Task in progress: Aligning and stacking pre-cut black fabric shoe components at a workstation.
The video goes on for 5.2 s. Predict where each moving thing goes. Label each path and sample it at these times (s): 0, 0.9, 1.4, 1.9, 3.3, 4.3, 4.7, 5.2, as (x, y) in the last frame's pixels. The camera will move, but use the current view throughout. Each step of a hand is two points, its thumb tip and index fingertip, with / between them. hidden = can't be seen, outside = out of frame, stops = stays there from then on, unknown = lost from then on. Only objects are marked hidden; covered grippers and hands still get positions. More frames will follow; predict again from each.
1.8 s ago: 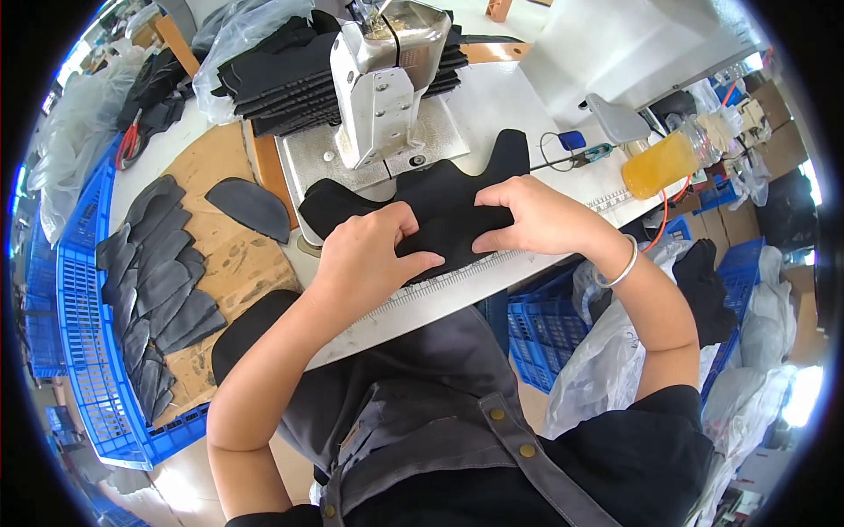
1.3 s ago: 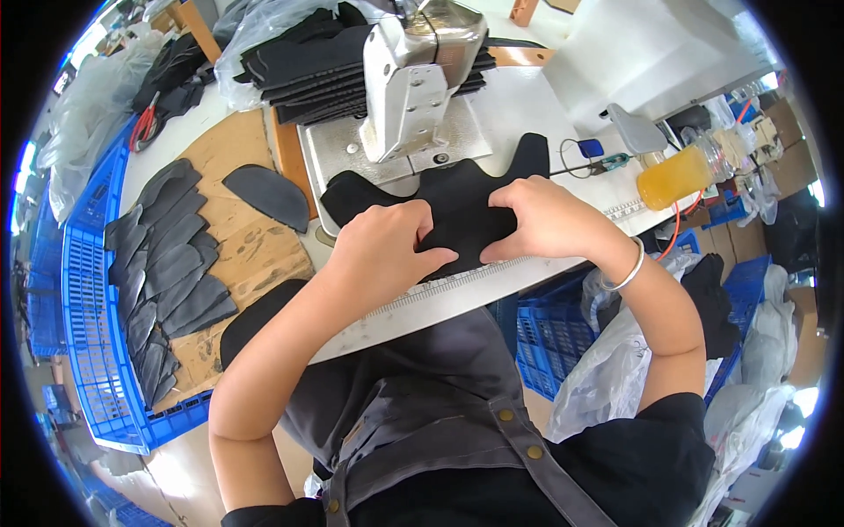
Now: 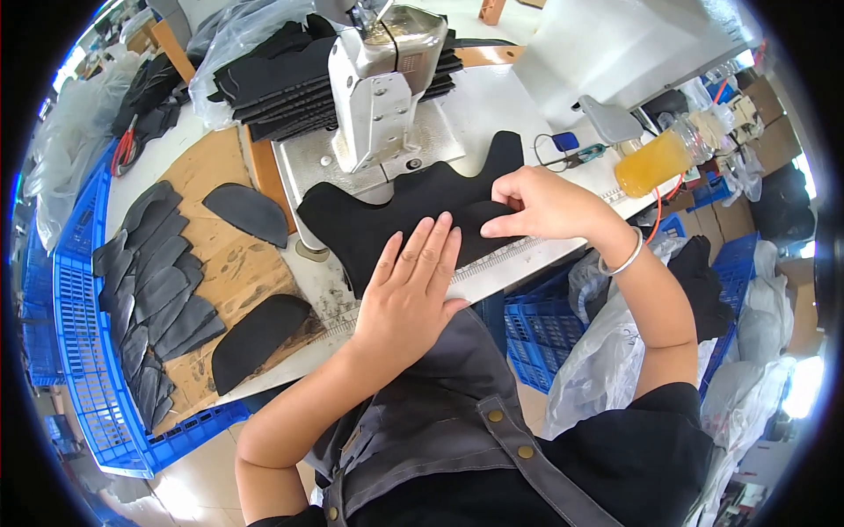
large black notched fabric panel: (411, 208) (411, 208) (411, 203) (325, 273) (274, 70) stops
small black half-moon fabric piece: (471, 231) (467, 237) (466, 230) (356, 299) hidden hidden hidden hidden
small black half-moon fabric piece: (248, 212) (248, 212) (248, 212) (248, 212) (249, 204) (366, 266) (440, 241) (443, 241)
left hand: (458, 305)/(457, 235) (460, 302)/(475, 245) (445, 277)/(443, 220) (246, 331)/(239, 277) (280, 225)/(268, 194) (294, 256)/(333, 236) (431, 259)/(400, 261) (439, 267)/(396, 255)
right hand: (490, 239)/(515, 215) (504, 232)/(507, 195) (514, 215)/(488, 187) (457, 247)/(474, 227) (455, 285)/(437, 267) (416, 286)/(387, 244) (468, 251)/(449, 217) (471, 256)/(449, 214)

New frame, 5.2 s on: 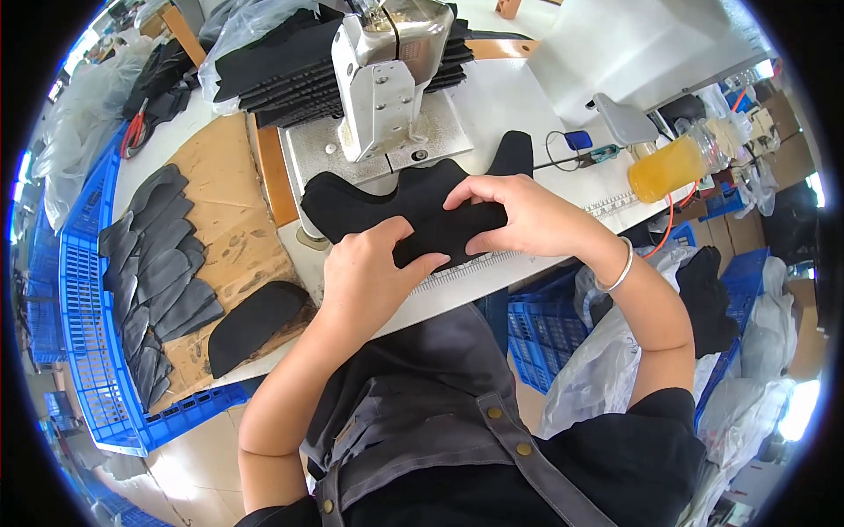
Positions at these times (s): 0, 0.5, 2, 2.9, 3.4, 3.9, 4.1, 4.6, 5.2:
large black notched fabric panel: (419, 198) (419, 198) (419, 198) (419, 198) (419, 198) (423, 214) (434, 202) (125, 182) (298, 50)
small black half-moon fabric piece: (446, 235) (448, 233) (466, 226) (464, 239) (449, 234) (456, 227) (466, 217) hidden hidden
left hand: (440, 261)/(397, 246) (439, 260)/(403, 241) (463, 305)/(453, 239) (473, 296)/(451, 225) (443, 277)/(398, 222) (439, 274)/(396, 232) (428, 253)/(411, 221) (110, 242)/(105, 193) (219, 145)/(214, 125)
right hand: (473, 252)/(453, 207) (470, 254)/(448, 204) (475, 242)/(450, 188) (486, 258)/(466, 206) (523, 231)/(496, 194) (526, 224)/(500, 193) (531, 220)/(504, 192) (536, 242)/(513, 192) (502, 253)/(480, 230)

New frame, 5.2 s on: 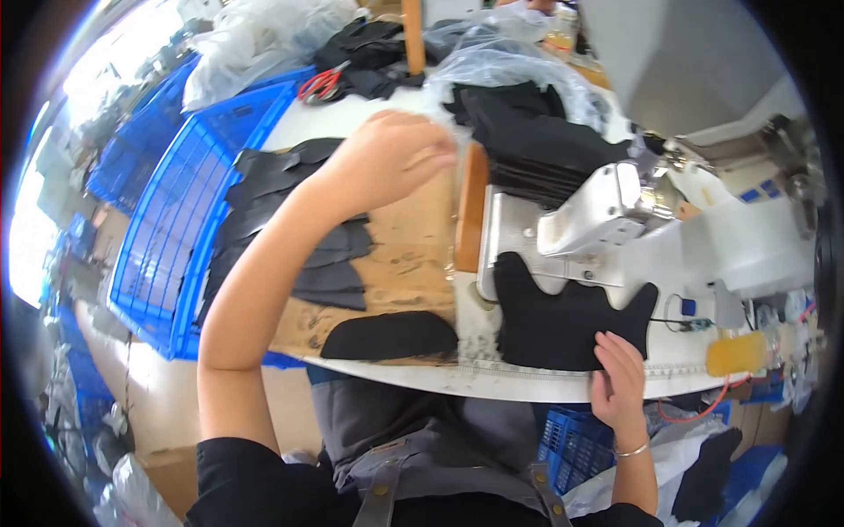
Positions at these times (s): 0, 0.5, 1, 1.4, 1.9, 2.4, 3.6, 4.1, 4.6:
small black half-moon fabric piece: hidden hidden (315, 289) (418, 247) (459, 280) (479, 303) (653, 353) (494, 417) (573, 345)
small black half-moon fabric piece: hidden hidden hidden (413, 258) (447, 290) (493, 333) (376, 295) stops
left hand: (450, 175)/(447, 151) (323, 270)/(322, 262) (293, 323)/(272, 286) (292, 320)/(271, 283) (433, 313)/(445, 263) (432, 335)/(456, 303) (349, 302)/(314, 275) (499, 409)/(498, 375) (553, 340)/(536, 329)
right hand: (601, 374)/(598, 350) (470, 333)/(455, 316) (364, 297)/(360, 292) (468, 255)/(466, 250) (495, 277)/(473, 256) (536, 326)/(510, 315) (699, 372)/(682, 325) (496, 438)/(508, 401) (597, 355)/(604, 340)

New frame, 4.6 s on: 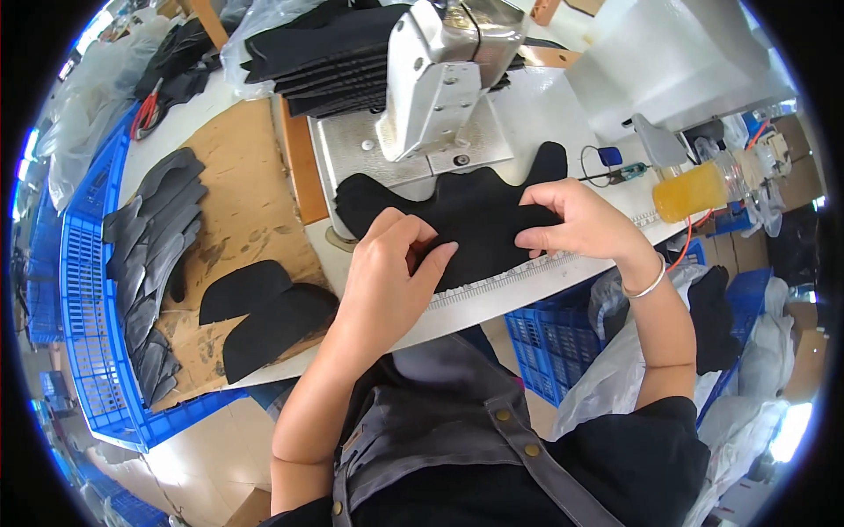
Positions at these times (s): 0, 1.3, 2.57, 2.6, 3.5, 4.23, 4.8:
large black notched fabric panel: (459, 211) (459, 211) (459, 211) (459, 211) (459, 211) (448, 212) (335, 3)
small black half-moon fabric piece: (481, 248) (485, 249) (518, 239) (519, 240) (514, 250) (489, 248) hidden
left hand: (452, 252)/(425, 247) (467, 269)/(437, 254) (501, 312)/(505, 241) (502, 311)/(507, 243) (508, 305)/(507, 242) (407, 269)/(419, 206) (302, 17)/outside
right hand: (517, 248)/(521, 227) (509, 268)/(522, 233) (542, 234)/(558, 233) (542, 234)/(558, 234) (528, 267)/(519, 216) (544, 212)/(524, 184) (473, 265)/(451, 236)

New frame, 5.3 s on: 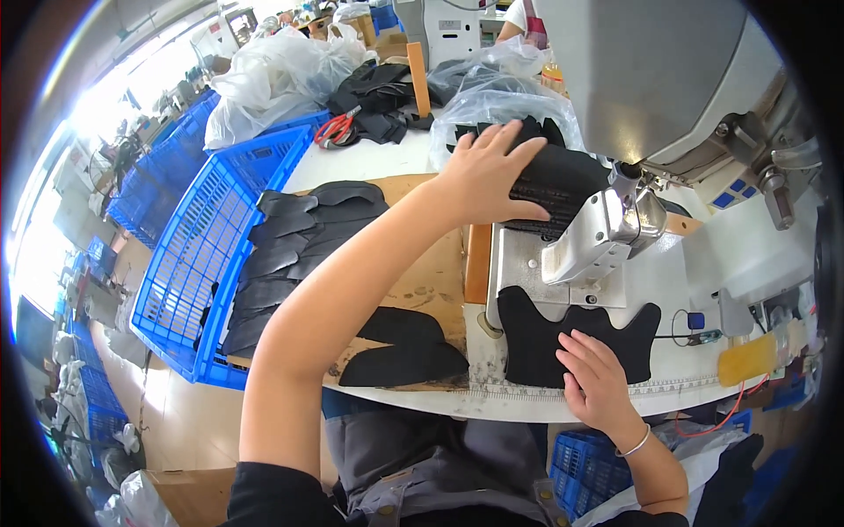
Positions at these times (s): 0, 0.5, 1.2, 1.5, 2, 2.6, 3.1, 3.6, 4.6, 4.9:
small black half-moon fabric piece: (400, 327) (400, 327) (402, 329) (395, 328) (418, 324) (499, 408) (553, 358) (585, 365) (596, 372) (597, 364)
left hand: (548, 211)/(543, 153) (538, 218)/(539, 172) (416, 325)/(419, 305) (417, 317)/(424, 302) (421, 303)/(422, 300) (533, 364)/(538, 372) (532, 288)/(560, 311) (576, 356)/(567, 350) (585, 375)/(570, 345) (584, 365)/(558, 343)

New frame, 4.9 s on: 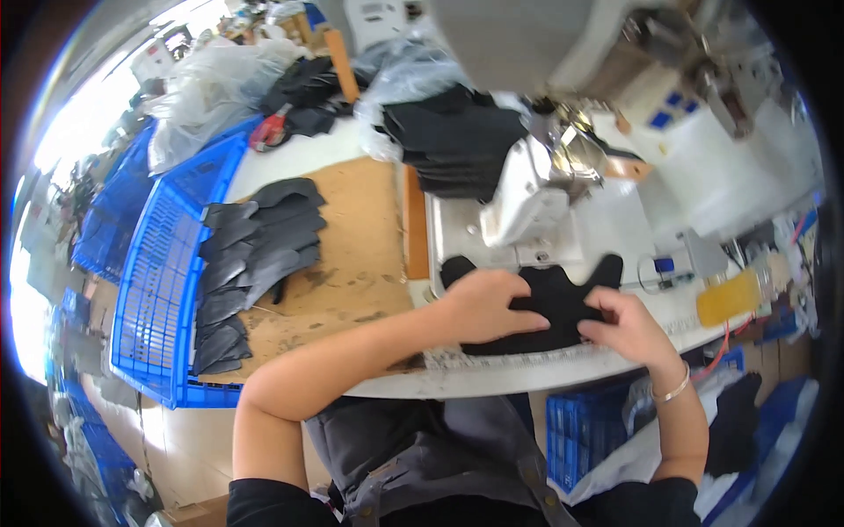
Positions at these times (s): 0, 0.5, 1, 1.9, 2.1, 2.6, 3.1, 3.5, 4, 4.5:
large black notched fabric panel: (543, 292) (543, 292) (543, 292) (543, 292) (543, 292) (543, 292) (543, 292) (543, 292) (543, 292) (459, 298)
small black half-moon fabric piece: (557, 323) (543, 321) (539, 326) (532, 330) (531, 331) (556, 325) (562, 328) (562, 324) (550, 328) (469, 333)
left hand: (543, 325)/(512, 307) (529, 342)/(493, 319) (526, 352)/(490, 328) (504, 346)/(484, 333) (503, 346)/(484, 331) (533, 394)/(551, 323) (540, 396)/(556, 331) (537, 395)/(557, 332) (545, 379)/(538, 314) (396, 328)/(427, 266)
right hand: (579, 328)/(584, 315) (561, 341)/(574, 315) (558, 347)/(570, 316) (555, 349)/(573, 315) (556, 348)/(574, 316) (553, 346)/(568, 311) (586, 323)/(601, 324) (585, 324)/(599, 324) (568, 351)/(574, 298) (572, 345)/(577, 306)

